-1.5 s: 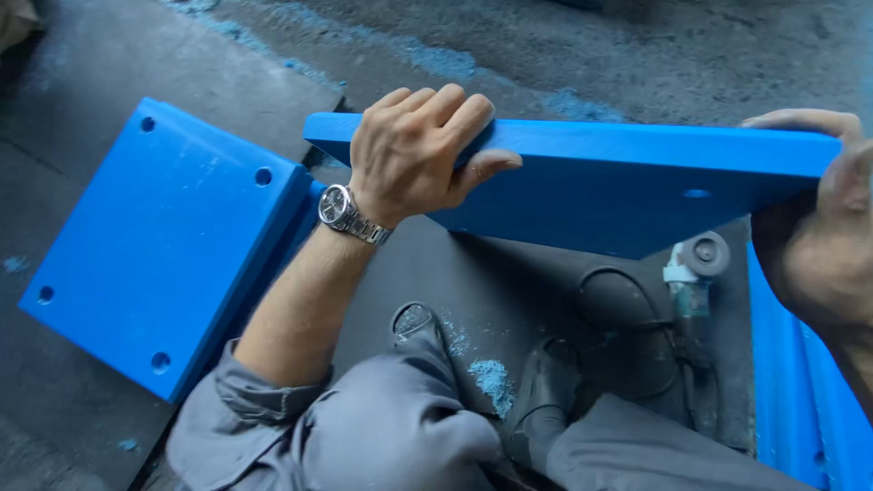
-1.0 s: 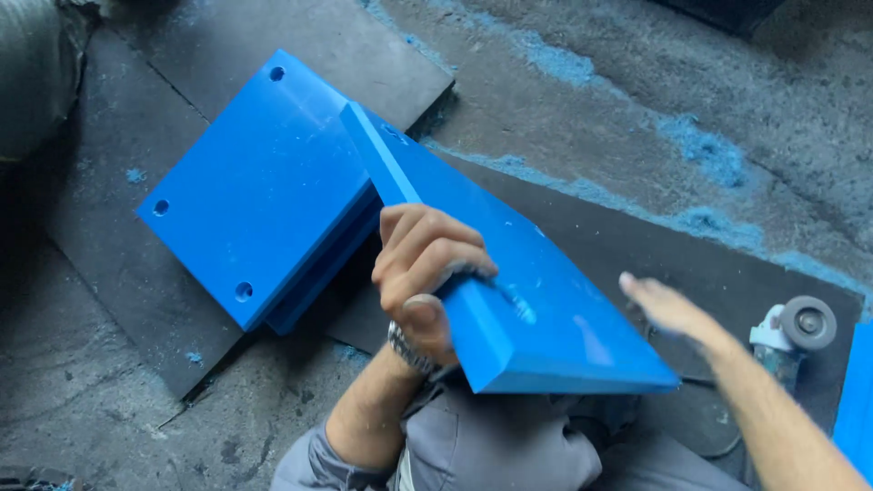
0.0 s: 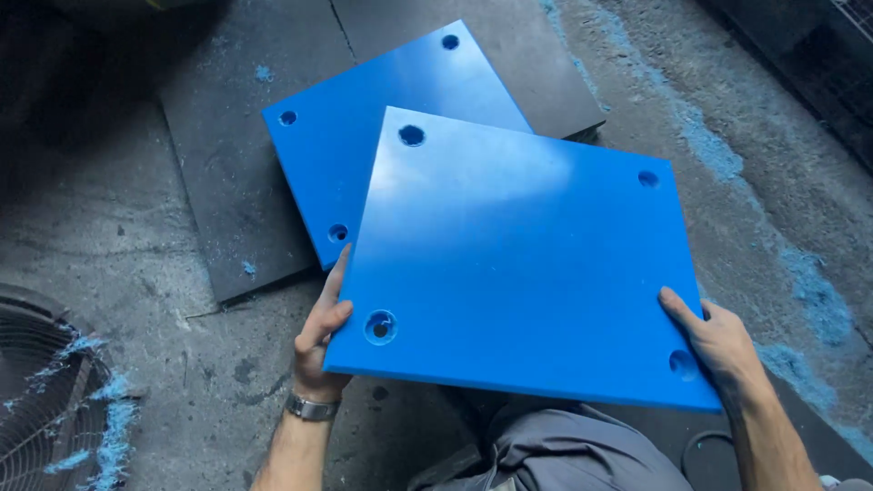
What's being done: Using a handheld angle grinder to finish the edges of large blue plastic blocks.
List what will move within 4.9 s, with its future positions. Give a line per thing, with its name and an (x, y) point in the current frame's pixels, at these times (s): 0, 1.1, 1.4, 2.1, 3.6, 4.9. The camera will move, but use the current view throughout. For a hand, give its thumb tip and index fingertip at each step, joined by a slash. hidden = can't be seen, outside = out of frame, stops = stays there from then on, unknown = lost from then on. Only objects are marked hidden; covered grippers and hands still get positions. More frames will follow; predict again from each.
blue plastic block with corner holes: (525, 252) (404, 156) (410, 145) (736, 262) stops
left hand: (335, 312)/(346, 251) (438, 257)/(436, 198) (442, 242)/(437, 181) (476, 431)/(475, 413) outside outside
right hand: (663, 294)/(667, 324) (596, 300)/(599, 303) (595, 336)/(596, 340) outside outside outside

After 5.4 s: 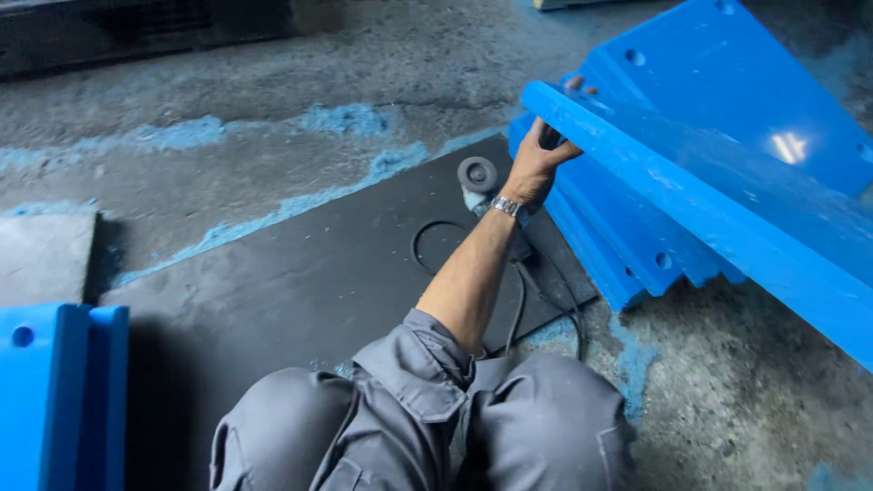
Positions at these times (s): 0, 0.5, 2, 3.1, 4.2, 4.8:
blue plastic block with corner holes: (723, 211) (415, 192) (393, 156) (349, 179) (327, 191) (329, 194)
teal and grey angle grinder: (488, 202) (488, 202) (488, 202) (611, 130) (539, 156) (530, 153)
left hand: (588, 132)/(566, 79) (181, 204)/(202, 209) (407, 167)/(373, 151) (323, 204)/(277, 190) (311, 203)/(263, 194) (314, 213)/(272, 196)

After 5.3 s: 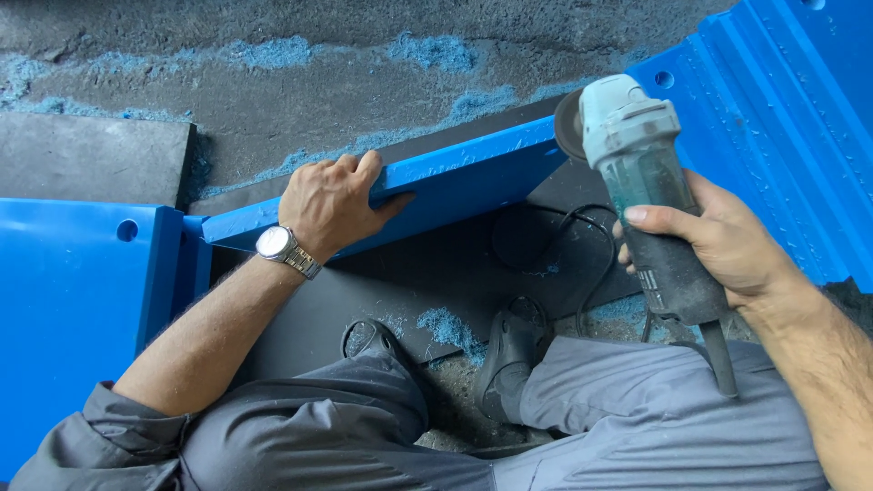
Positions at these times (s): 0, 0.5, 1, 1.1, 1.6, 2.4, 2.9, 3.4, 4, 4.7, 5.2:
blue plastic block with corner holes: (426, 191) (426, 188) (432, 187) (432, 187) (428, 188) (421, 207) (419, 206) (376, 221) (361, 227) (407, 212) (369, 225)
teal and grey angle grinder: (645, 195) (626, 193) (600, 208) (578, 213) (568, 204) (612, 230) (579, 243) (424, 272) (401, 291) (473, 263) (386, 281)
left hand: (406, 203)/(366, 175) (408, 203)/(368, 173) (411, 205)/(371, 172) (409, 206)/(369, 173) (404, 204)/(358, 179) (305, 244)/(276, 214) (314, 239)/(277, 216) (308, 242)/(273, 217) (310, 243)/(277, 218) (311, 242)/(277, 221) (309, 247)/(273, 227)
right hand: (633, 213)/(626, 193) (610, 214)/(607, 190) (586, 235)/(581, 202) (566, 239)/(563, 213) (556, 232)/(564, 212) (600, 240)/(596, 217) (568, 257)/(569, 231) (417, 296)/(427, 265) (399, 288)/(397, 277) (482, 247)/(466, 243) (376, 276)/(385, 259)

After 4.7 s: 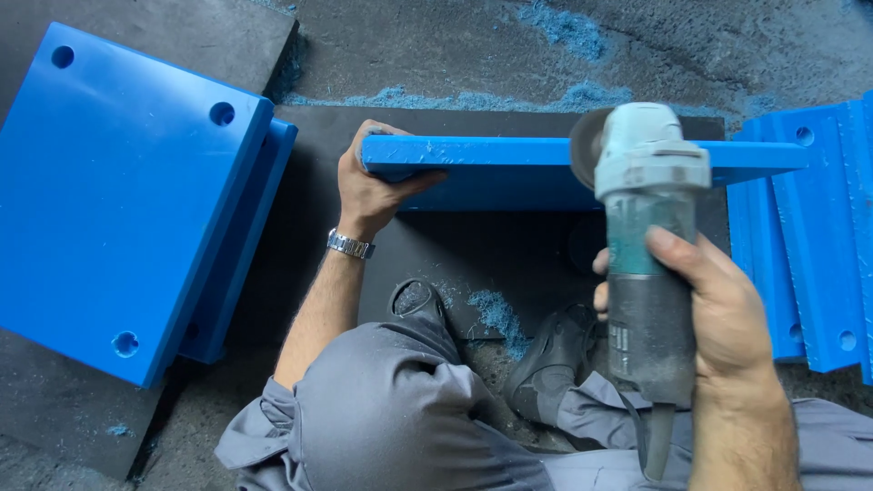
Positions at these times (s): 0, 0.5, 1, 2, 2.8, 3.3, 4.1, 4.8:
blue plastic block with corner holes: (552, 175) (507, 178) (506, 183) (566, 177) (545, 178) (581, 177) (565, 172) (553, 186)
teal and grey angle grinder: (649, 245) (565, 239) (542, 242) (483, 245) (425, 255) (504, 257) (499, 265) outside
left hand: (439, 179)/(414, 148) (436, 184)/(407, 153) (430, 185)/(402, 153) (427, 184)/(398, 146) (428, 192)/(399, 150) (434, 190)/(405, 156) (429, 190)/(402, 156) (420, 191)/(401, 162)
right hand: (665, 231)/(624, 222) (556, 231)/(545, 217) (533, 228)/(518, 215) (467, 239)/(464, 229) (424, 237)/(416, 234) (512, 245)/(490, 228) (525, 259)/(494, 240) outside

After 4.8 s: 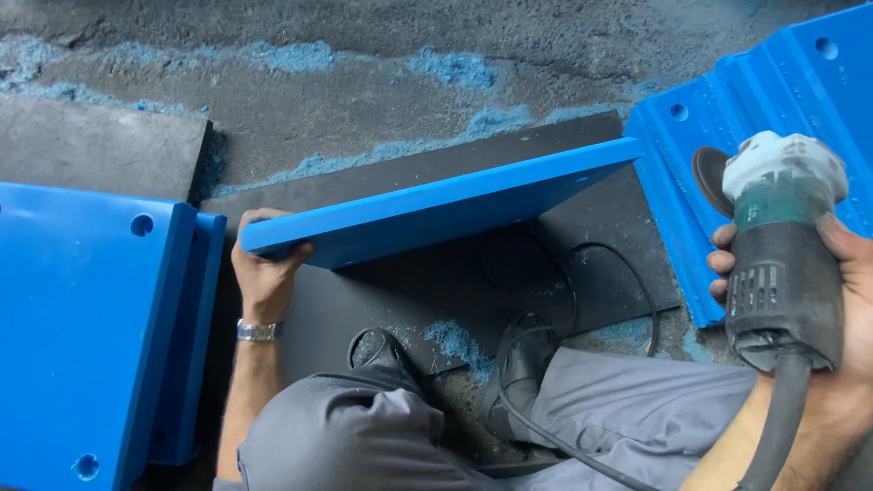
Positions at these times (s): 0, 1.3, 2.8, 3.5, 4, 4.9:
blue plastic block with corner holes: (443, 211) (435, 150) (481, 162) (404, 142) (398, 130) (531, 184)
teal and grey angle grinder: (780, 239) (798, 232) (771, 232) (727, 225) (751, 227) (742, 241)
left hand: (317, 243)/(290, 222) (566, 140)/(586, 118) (407, 252)/(353, 218) (423, 91)/(375, 31) (490, 82)/(451, 47) (418, 240)/(374, 219)
right hand: (830, 234)/(745, 226) (821, 266)/(766, 216) (785, 241)/(759, 217) (730, 239)/(702, 204) (763, 233)/(721, 192) (724, 254)/(713, 202)

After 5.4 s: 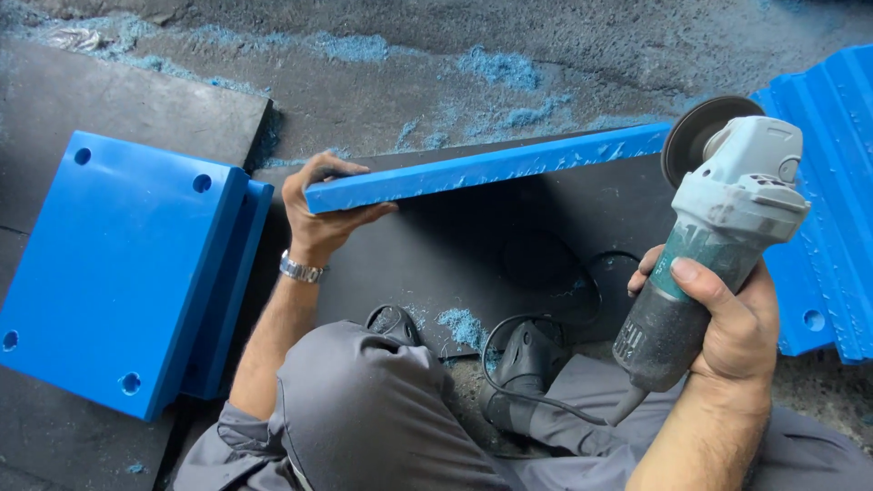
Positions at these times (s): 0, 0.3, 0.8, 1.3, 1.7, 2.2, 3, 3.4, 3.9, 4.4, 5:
blue plastic block with corner holes: (498, 166) (488, 175) (487, 175) (478, 174) (475, 172) (476, 172) (468, 171) (467, 170) (469, 169) (466, 165) (458, 168)
teal and grey angle grinder: (709, 252) (712, 255) (715, 256) (606, 266) (665, 263) (657, 263) (729, 261) (670, 262) (647, 261) (598, 274) (536, 280)
left hand: (392, 207)/(363, 173) (386, 212)/(357, 176) (383, 213)/(357, 177) (382, 207)/(354, 172) (382, 210)/(354, 175) (384, 209)/(354, 173) (376, 205)/(347, 174) (381, 209)/(350, 174) (382, 201)/(352, 169) (377, 197)/(346, 168) (369, 201)/(338, 172)
right hand: (681, 269)/(683, 212) (686, 266)/(690, 216) (689, 268)/(693, 224) (585, 288)/(592, 245) (638, 275)/(647, 230) (630, 276)/(643, 228) (710, 265)/(701, 231) (649, 273)/(646, 231) (615, 267)/(614, 233) (562, 282)/(571, 246) (502, 288)/(522, 245)

